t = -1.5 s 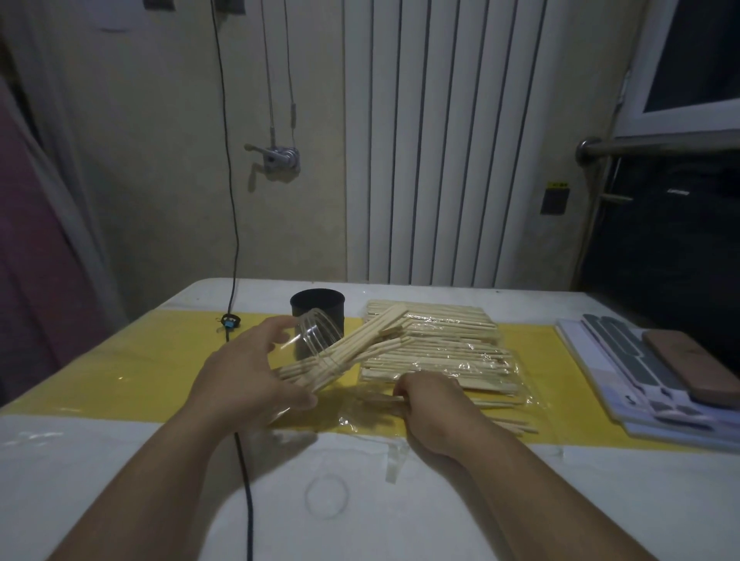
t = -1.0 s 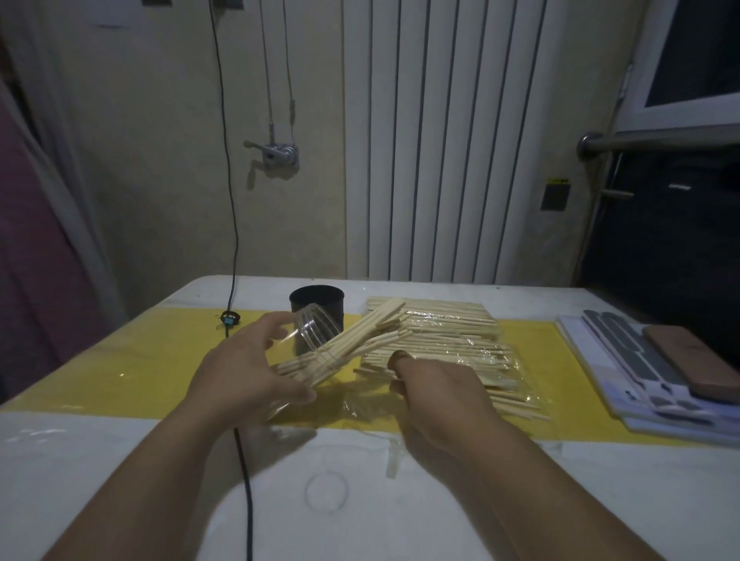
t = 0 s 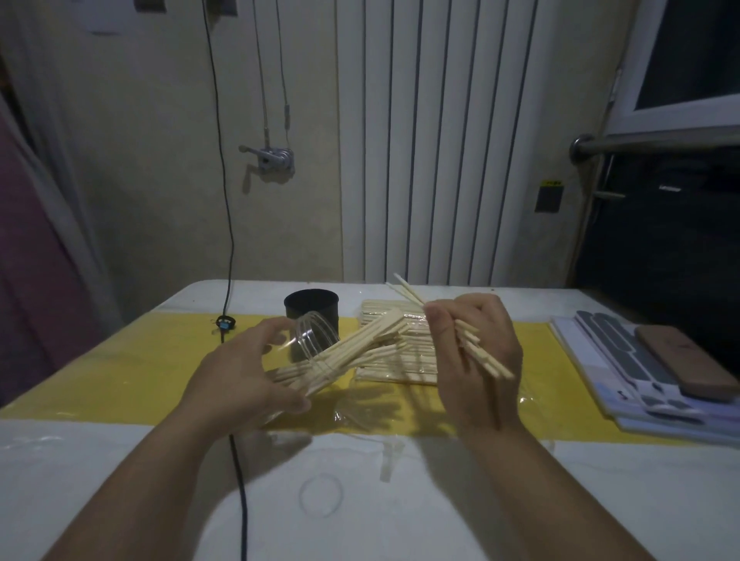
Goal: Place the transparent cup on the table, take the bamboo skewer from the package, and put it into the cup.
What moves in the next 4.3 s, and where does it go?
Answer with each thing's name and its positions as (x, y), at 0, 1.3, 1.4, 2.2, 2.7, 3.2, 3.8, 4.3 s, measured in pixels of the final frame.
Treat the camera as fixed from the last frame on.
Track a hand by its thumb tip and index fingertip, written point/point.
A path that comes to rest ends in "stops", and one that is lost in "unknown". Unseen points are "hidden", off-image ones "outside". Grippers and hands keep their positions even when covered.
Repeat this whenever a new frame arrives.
bunch of bamboo skewers: (453, 327) (350, 354) (351, 353) hidden hidden hidden hidden hidden
right hand: (437, 301)/(427, 312) (428, 320)/(409, 315) (426, 314)/(406, 320) (409, 382)/(395, 369) (400, 380)/(399, 373) (399, 389)/(397, 383) (401, 387)/(401, 385) (404, 370)/(399, 368)

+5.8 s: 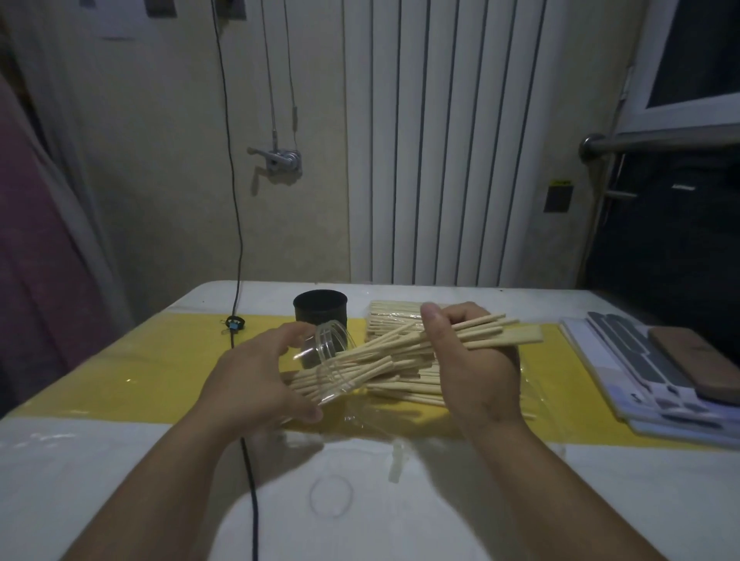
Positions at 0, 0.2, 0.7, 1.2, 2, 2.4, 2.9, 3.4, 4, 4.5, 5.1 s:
transparent plastic cup: (305, 369) (305, 371) (304, 370) (301, 367) (297, 361) stops
bunch of bamboo skewers: (437, 341) (414, 345) (364, 357) hidden hidden hidden hidden hidden hidden hidden hidden
bunch of bamboo skewers: hidden hidden hidden hidden (450, 401) (451, 399) (451, 401) (451, 402) (453, 407) (455, 404) (469, 366)
left hand: (319, 420)/(318, 325) (317, 424)/(322, 331) (315, 420)/(319, 327) (316, 413)/(312, 322) (321, 408)/(308, 320) (319, 407)/(306, 320) (318, 407)/(306, 321) (320, 408)/(309, 324) (320, 407)/(306, 321) (320, 406)/(309, 323) (318, 403)/(303, 318)
right hand: (429, 305)/(431, 332) (410, 312)/(421, 328) (436, 331)/(430, 328) (444, 328)/(436, 333) (412, 389)/(402, 387) (406, 385)/(403, 383) (408, 386)/(398, 381) (410, 389)/(398, 381) (406, 396)/(412, 391) (409, 395)/(412, 394) (416, 358)/(436, 362)

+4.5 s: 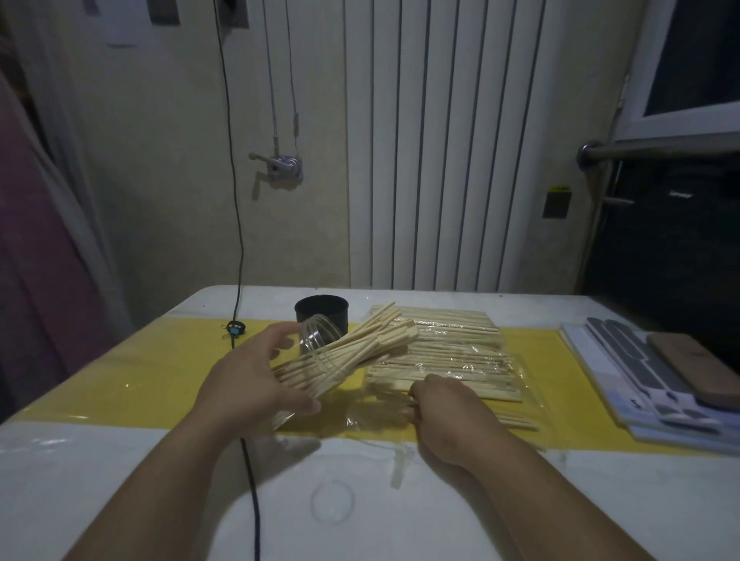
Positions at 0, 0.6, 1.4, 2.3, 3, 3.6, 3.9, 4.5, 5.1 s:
bunch of bamboo skewers: (456, 409) (469, 372) (458, 340) (385, 361) (359, 359) hidden hidden hidden hidden
right hand: (409, 400)/(412, 399) (417, 363)/(437, 368) (449, 299)/(437, 323) (444, 316)/(421, 320) (427, 324)/(426, 341) (417, 404)/(405, 387) (412, 395)/(407, 381) (410, 391)/(406, 377) (410, 394)/(400, 382)

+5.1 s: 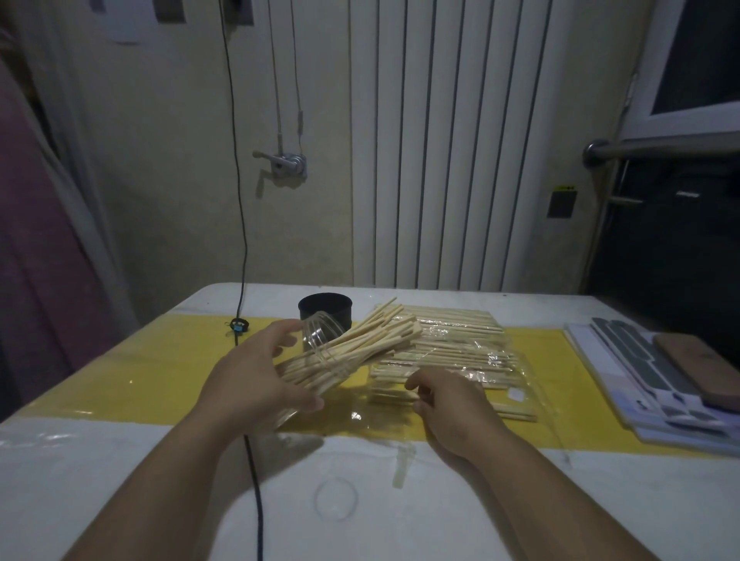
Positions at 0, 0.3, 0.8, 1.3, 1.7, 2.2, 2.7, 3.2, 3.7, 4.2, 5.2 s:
bunch of bamboo skewers: (453, 404) (459, 409) (462, 394) (484, 367) (465, 353) (475, 331) (415, 352) (368, 357) hidden hidden hidden
left hand: (323, 406)/(307, 322) (323, 408)/(308, 321) (324, 405)/(308, 320) (323, 406)/(308, 321) (321, 411)/(310, 325) (324, 417)/(322, 330) (322, 423)/(325, 331) (323, 418)/(322, 327) (323, 412)/(317, 330) stops
right hand: (413, 393)/(403, 381) (414, 398)/(410, 395) (416, 386)/(413, 366) (414, 368)/(459, 373) (441, 313)/(450, 341) (474, 292)/(448, 325) (394, 333)/(404, 338) (440, 313)/(395, 306) (441, 359)/(431, 368) (428, 389)/(414, 376) (413, 390)/(414, 388)

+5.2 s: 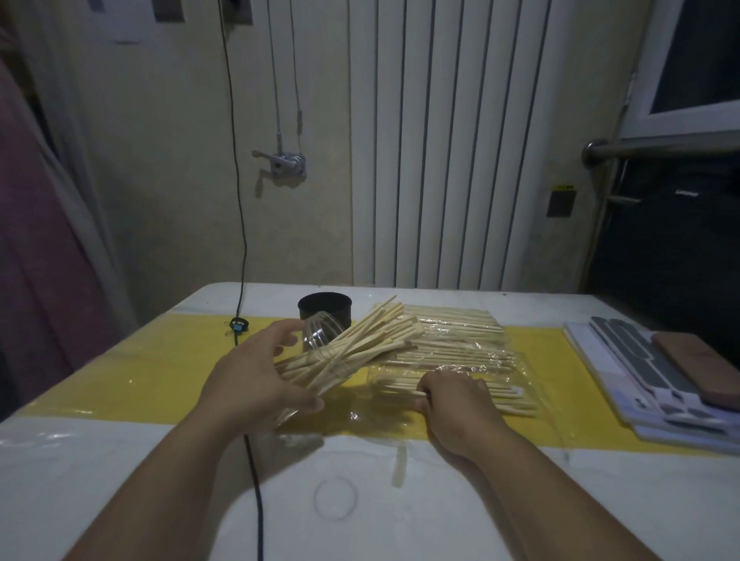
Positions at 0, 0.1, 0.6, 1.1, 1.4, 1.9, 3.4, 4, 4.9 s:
bunch of bamboo skewers: (456, 396) (457, 396) (465, 383) (489, 364) (489, 350) (467, 339) (369, 360) hidden hidden
left hand: (324, 407)/(313, 328) (321, 407)/(312, 328) (323, 409)/(313, 328) (320, 408)/(308, 322) (320, 409)/(308, 322) (323, 416)/(315, 327) (318, 425)/(320, 333) (318, 410)/(311, 324) (320, 413)/(312, 324)
right hand: (413, 389)/(414, 387) (416, 386)/(416, 387) (404, 369)/(430, 373) (442, 357)/(453, 352) (459, 341)/(470, 347) (444, 311)/(438, 315) (444, 318)/(406, 311) (425, 397)/(411, 388) (415, 385)/(414, 366)

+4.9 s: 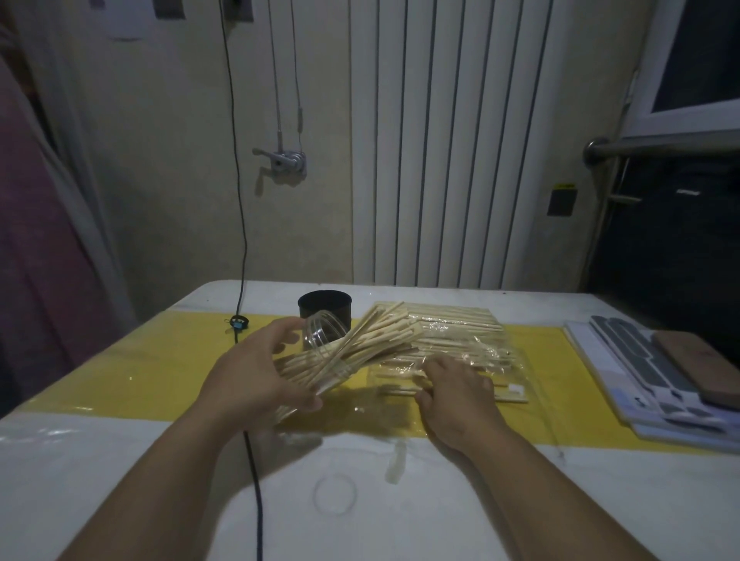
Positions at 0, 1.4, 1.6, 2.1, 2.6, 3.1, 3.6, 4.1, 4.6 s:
bunch of bamboo skewers: (453, 393) (467, 362) (456, 351) (469, 327) (425, 346) (377, 361) (369, 363) hidden hidden
left hand: (319, 410)/(312, 322) (320, 408)/(310, 321) (319, 417)/(316, 326) (319, 420)/(322, 329) (320, 427)/(329, 334) (318, 424)/(329, 332) (321, 426)/(329, 333) (319, 415)/(316, 325) (319, 401)/(307, 317)
right hand: (415, 383)/(414, 365) (425, 351)/(451, 370) (439, 314)/(453, 344) (468, 292)/(445, 312) (415, 314)/(413, 333) (410, 315)/(419, 314) (419, 333)/(396, 346) (456, 350)/(443, 355) (420, 383)/(419, 375)

